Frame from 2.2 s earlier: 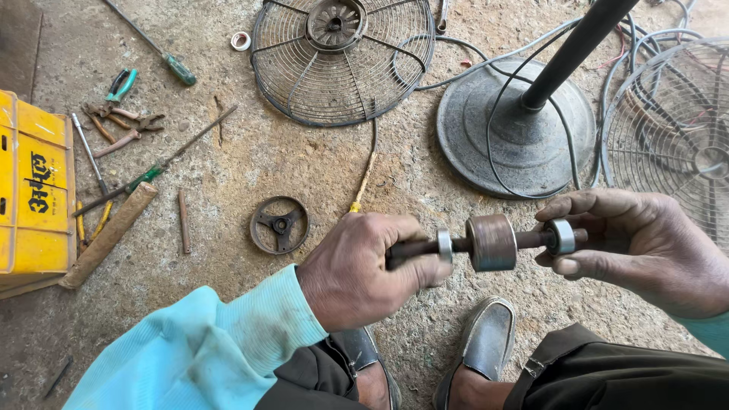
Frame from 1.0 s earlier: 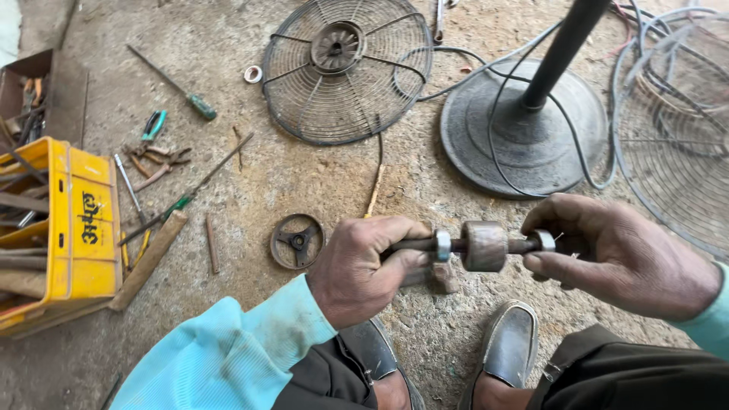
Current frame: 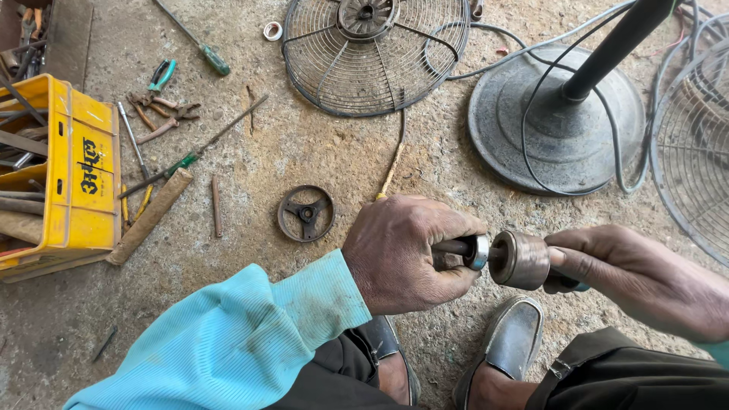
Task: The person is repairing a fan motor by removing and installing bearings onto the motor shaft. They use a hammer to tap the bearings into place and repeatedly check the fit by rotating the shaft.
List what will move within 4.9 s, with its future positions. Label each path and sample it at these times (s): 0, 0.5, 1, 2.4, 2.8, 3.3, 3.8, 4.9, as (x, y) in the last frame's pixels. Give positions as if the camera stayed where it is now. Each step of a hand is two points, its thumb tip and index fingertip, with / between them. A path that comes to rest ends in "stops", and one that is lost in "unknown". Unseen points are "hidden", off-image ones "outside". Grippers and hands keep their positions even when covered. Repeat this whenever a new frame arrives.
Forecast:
metal fan rotor with shaft: (519, 260) (519, 254) (551, 249) (500, 214) (496, 214) (508, 221) (504, 223) (512, 213)
shiny silver ball bearing: (478, 252) (477, 242) (514, 237) hidden hidden hidden hidden hidden
flat steel chisel: hidden hidden hidden (366, 251) (371, 249) (396, 217) (444, 243) (504, 164)
left hand: (465, 271)/(481, 239) (467, 263)/(481, 229) (505, 251)/(511, 225) (325, 258)/(331, 248) (335, 256)/(335, 249) (380, 210)/(387, 212) (432, 243)/(438, 241) (512, 180)/(507, 171)
right hand: (537, 259)/(530, 267) (548, 266)/(542, 258) (545, 298)/(521, 240) (527, 214)/(519, 205) (514, 216)/(504, 207) (524, 220)/(515, 209) (520, 223)/(512, 216) (515, 212)/(506, 197)

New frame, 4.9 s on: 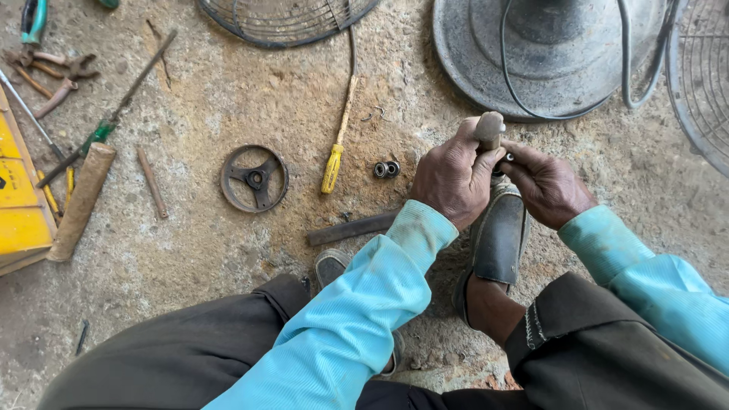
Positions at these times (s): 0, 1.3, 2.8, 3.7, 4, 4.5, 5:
metal fan rotor with shaft: (501, 169) (502, 186) (493, 200) (580, 266) (578, 265) (565, 245) (560, 243)
shiny silver ball bearing: hidden hidden (450, 211) hidden hidden (509, 219) (520, 228)
flat steel chisel: (487, 134) (487, 167) hidden (319, 203) stops
left hand: (501, 146)/(493, 132) (500, 168)/(492, 149) (405, 180)/(392, 162) (580, 302)/(631, 242) (576, 307)/(610, 238) (518, 232)/(505, 212) (512, 257)/(533, 206)
right hand: (504, 169)/(494, 145) (507, 181)/(498, 154) (591, 185)/(566, 173) (601, 269)/(599, 225) (581, 290)/(591, 226) (577, 282)/(603, 230) (595, 248)/(567, 236)

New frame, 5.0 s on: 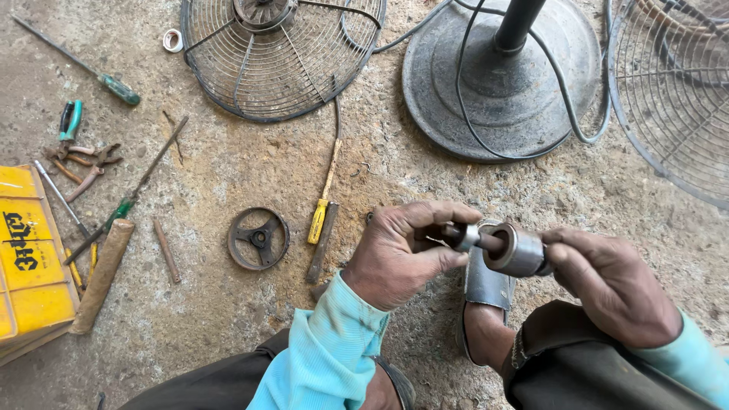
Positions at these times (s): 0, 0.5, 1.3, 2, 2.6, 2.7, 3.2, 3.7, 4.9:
metal fan rotor with shaft: (515, 251) (503, 248) (476, 229) (506, 246) (545, 229) (544, 232) (535, 236) (526, 239) (526, 256)
shiny silver ball bearing: (468, 237) (498, 248) (454, 212) (420, 203) (468, 220) (466, 224) (477, 234) (471, 234) (469, 240)
left hand: (465, 262)/(475, 218) (514, 271)/(503, 232) (467, 223)/(460, 195) (401, 202)/(427, 193) (464, 232)/(472, 205) (468, 236)/(473, 207) (474, 253)/(475, 220) (470, 252)/(473, 219) (465, 260)/(471, 223)
right hand: (555, 256)/(533, 249) (515, 284)/(504, 230) (486, 260)/(487, 238) (573, 236)/(568, 224) (631, 232)/(627, 231) (629, 234)/(624, 232) (627, 243)/(630, 237) (597, 234)/(601, 240) (618, 274)/(602, 267)

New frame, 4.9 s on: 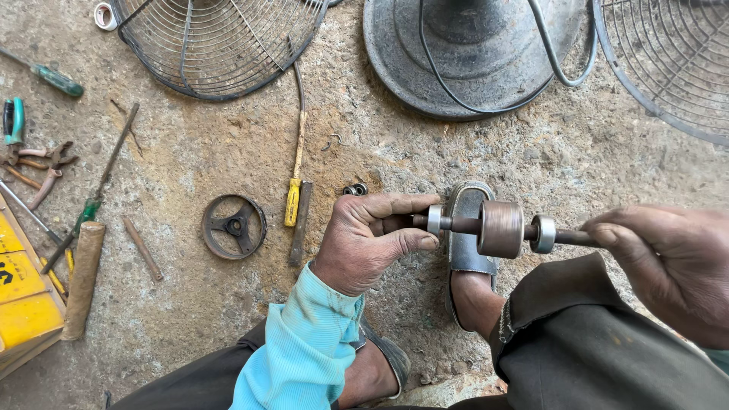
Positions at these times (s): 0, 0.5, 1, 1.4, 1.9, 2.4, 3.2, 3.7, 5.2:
metal fan rotor with shaft: (500, 230) (500, 229) (498, 228) (500, 227) (503, 226) (510, 233) (488, 240) (487, 239) (453, 198)
shiny silver ball bearing: (434, 221) (433, 222) (430, 222) (432, 220) (436, 220) (446, 226) (471, 242) (470, 240) (457, 197)
left hand: (430, 245)/(435, 202) (428, 247)/(433, 201) (426, 247)/(431, 202) (427, 245)/(432, 203) (430, 245)/(435, 203) (440, 250)/(443, 205) (484, 257)/(478, 219) (482, 256)/(478, 218) (465, 205)/(450, 188)
right hand: (602, 237)/(587, 229) (603, 238)/(594, 223) (587, 242)/(589, 222) (581, 243)/(584, 220) (592, 239)/(586, 219) (577, 234)/(565, 232) (491, 254)/(484, 240) (489, 255)/(480, 240) (446, 212)/(439, 166)

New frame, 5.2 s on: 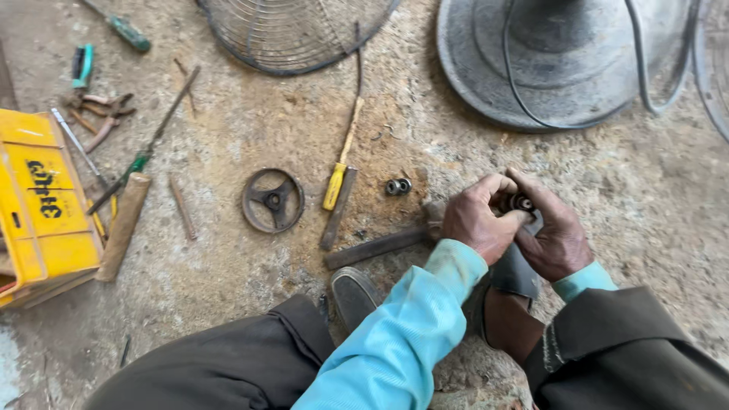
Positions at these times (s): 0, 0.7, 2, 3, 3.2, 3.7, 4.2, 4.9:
metal fan rotor with shaft: (519, 205) (510, 200) (517, 195) (519, 194) (515, 195) (524, 196) (526, 194) (530, 195)
worn dark ball bearing: (392, 188) (399, 187) (529, 190) (530, 190) (527, 191) hidden hidden hidden
worn dark ball bearing: (403, 184) (403, 184) (403, 184) (408, 188) (448, 176) (549, 189) (543, 190) (549, 194)
rusty hammer: (390, 243) (390, 243) (390, 243) (390, 243) (390, 243) (390, 243) (417, 240) (548, 224)
left hand: (531, 214)/(517, 193) (399, 201)/(395, 174) (446, 239)/(429, 216) (410, 197)/(404, 179) (448, 182)/(445, 170) (544, 203)/(544, 168) (416, 251)/(402, 210) (503, 224)/(490, 246)
right hand: (507, 218)/(511, 168) (494, 216)/(501, 186) (503, 201)/(512, 171) (501, 205)/(512, 174) (500, 207)/(508, 177) (510, 209)/(524, 173) (510, 205)/(526, 172) (513, 204)/(522, 175)

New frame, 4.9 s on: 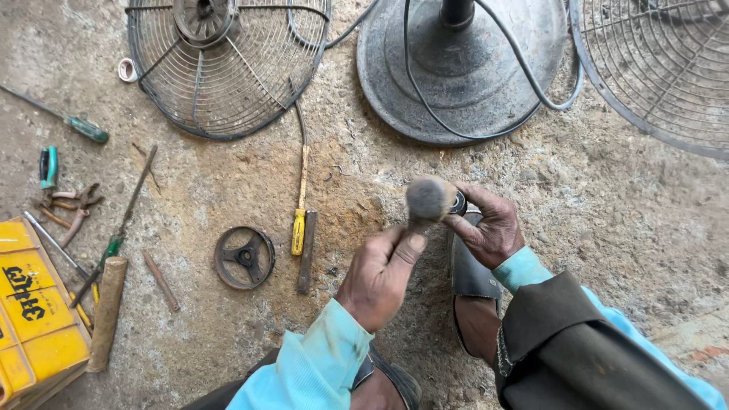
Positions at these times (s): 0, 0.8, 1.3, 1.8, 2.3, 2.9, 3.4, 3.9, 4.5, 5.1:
metal fan rotor with shaft: (456, 205) (451, 207) (448, 208) (446, 210) (442, 204) (437, 210) (450, 215) (457, 227) (445, 204) (457, 203)
shiny silver ball bearing: hidden hidden hidden hidden hidden hidden (406, 214) (408, 226) (445, 200) (458, 200)
worn dark ball bearing: hidden hidden hidden hidden (440, 203) (427, 210) (375, 224) (371, 236) (382, 266) (389, 286)
worn dark ball bearing: (457, 202) (451, 205) (448, 207) (443, 208) (403, 199) (407, 225) (369, 229) (365, 239) (385, 272) (399, 293)
rusty hammer: (416, 228) (428, 245) (388, 229) (333, 284) stops
left hand: (417, 235)/(419, 257) (432, 248)/(431, 269) (407, 242)/(399, 256) (404, 234)/(385, 198) (416, 207)/(409, 186) (435, 221)/(427, 197) (406, 234)/(407, 203) (413, 246)/(412, 213) (407, 298)/(414, 276) (316, 260)/(292, 241)
right hand: (443, 216)/(445, 189) (438, 226)/(437, 198) (438, 222)/(442, 191) (438, 218)/(437, 195) (436, 210)/(435, 196) (429, 226)/(432, 196) (443, 232)/(444, 188) (451, 251)/(445, 199) (434, 225)/(440, 187) (442, 220)/(447, 190)

